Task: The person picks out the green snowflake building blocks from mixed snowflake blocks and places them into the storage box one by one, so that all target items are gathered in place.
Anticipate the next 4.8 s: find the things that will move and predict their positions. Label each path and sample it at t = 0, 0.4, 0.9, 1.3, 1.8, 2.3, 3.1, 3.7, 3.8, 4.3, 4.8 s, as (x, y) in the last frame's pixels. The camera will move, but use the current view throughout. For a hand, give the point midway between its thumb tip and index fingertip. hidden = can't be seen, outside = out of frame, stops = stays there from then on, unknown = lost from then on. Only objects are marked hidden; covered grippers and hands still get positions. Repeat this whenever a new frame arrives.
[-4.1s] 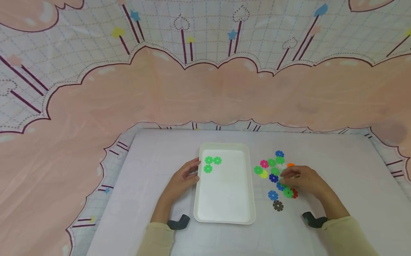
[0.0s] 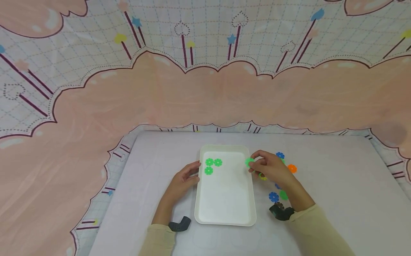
green snowflake block: (250, 163) (234, 161) (220, 162) (218, 166) (218, 169) stops
right hand: (245, 162) (230, 159) (216, 162) (215, 164) (216, 167) stops

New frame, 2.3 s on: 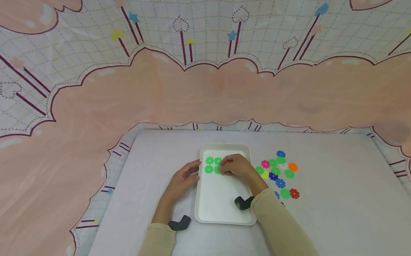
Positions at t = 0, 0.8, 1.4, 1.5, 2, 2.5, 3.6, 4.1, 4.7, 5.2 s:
right hand: (216, 168) (216, 168) (216, 168) (216, 168) (217, 167) (217, 166) (267, 172) (281, 192) (281, 192) (281, 189)

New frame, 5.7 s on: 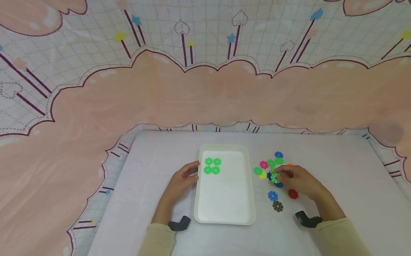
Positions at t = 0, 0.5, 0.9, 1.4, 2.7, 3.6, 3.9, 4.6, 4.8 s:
green snowflake block: (275, 178) (256, 173) (236, 168) (215, 173) (208, 179) stops
right hand: (269, 176) (251, 171) (231, 167) (214, 172) (208, 177) (207, 177) (207, 176) (227, 165) (235, 163)

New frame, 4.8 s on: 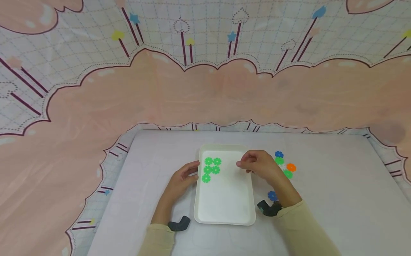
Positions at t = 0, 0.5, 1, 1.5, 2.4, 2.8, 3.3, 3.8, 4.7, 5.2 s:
green snowflake block: (258, 171) (258, 171) (258, 171) (258, 169) (260, 173) (263, 174) (261, 168) (248, 167) (220, 174) (217, 178)
right hand: (235, 163) (247, 164) (254, 167) (252, 169) (257, 172) (260, 171) (257, 162) (242, 165) (215, 172) (213, 175)

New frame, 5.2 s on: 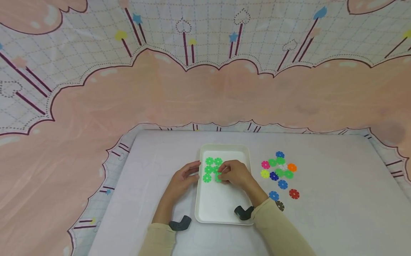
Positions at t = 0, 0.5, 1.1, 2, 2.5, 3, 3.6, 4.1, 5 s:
right hand: (214, 175) (215, 176) (215, 176) (216, 176) (216, 176) (216, 176) (216, 176) (216, 172) (263, 160)

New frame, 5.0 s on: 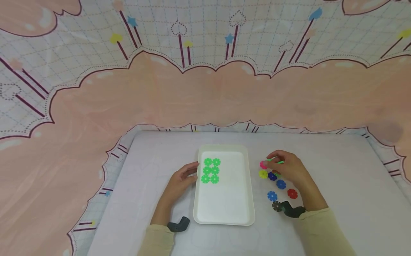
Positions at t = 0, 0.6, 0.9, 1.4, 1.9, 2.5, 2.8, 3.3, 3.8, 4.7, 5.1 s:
green snowflake block: (278, 173) (278, 173) (277, 172) (277, 173) (278, 174) (279, 173) (279, 173) (279, 173) (278, 173) (255, 168) (232, 169)
right hand: (261, 160) (275, 169) (276, 171) (274, 173) (275, 176) (276, 176) (276, 176) (276, 176) (275, 174) (250, 167) (227, 168)

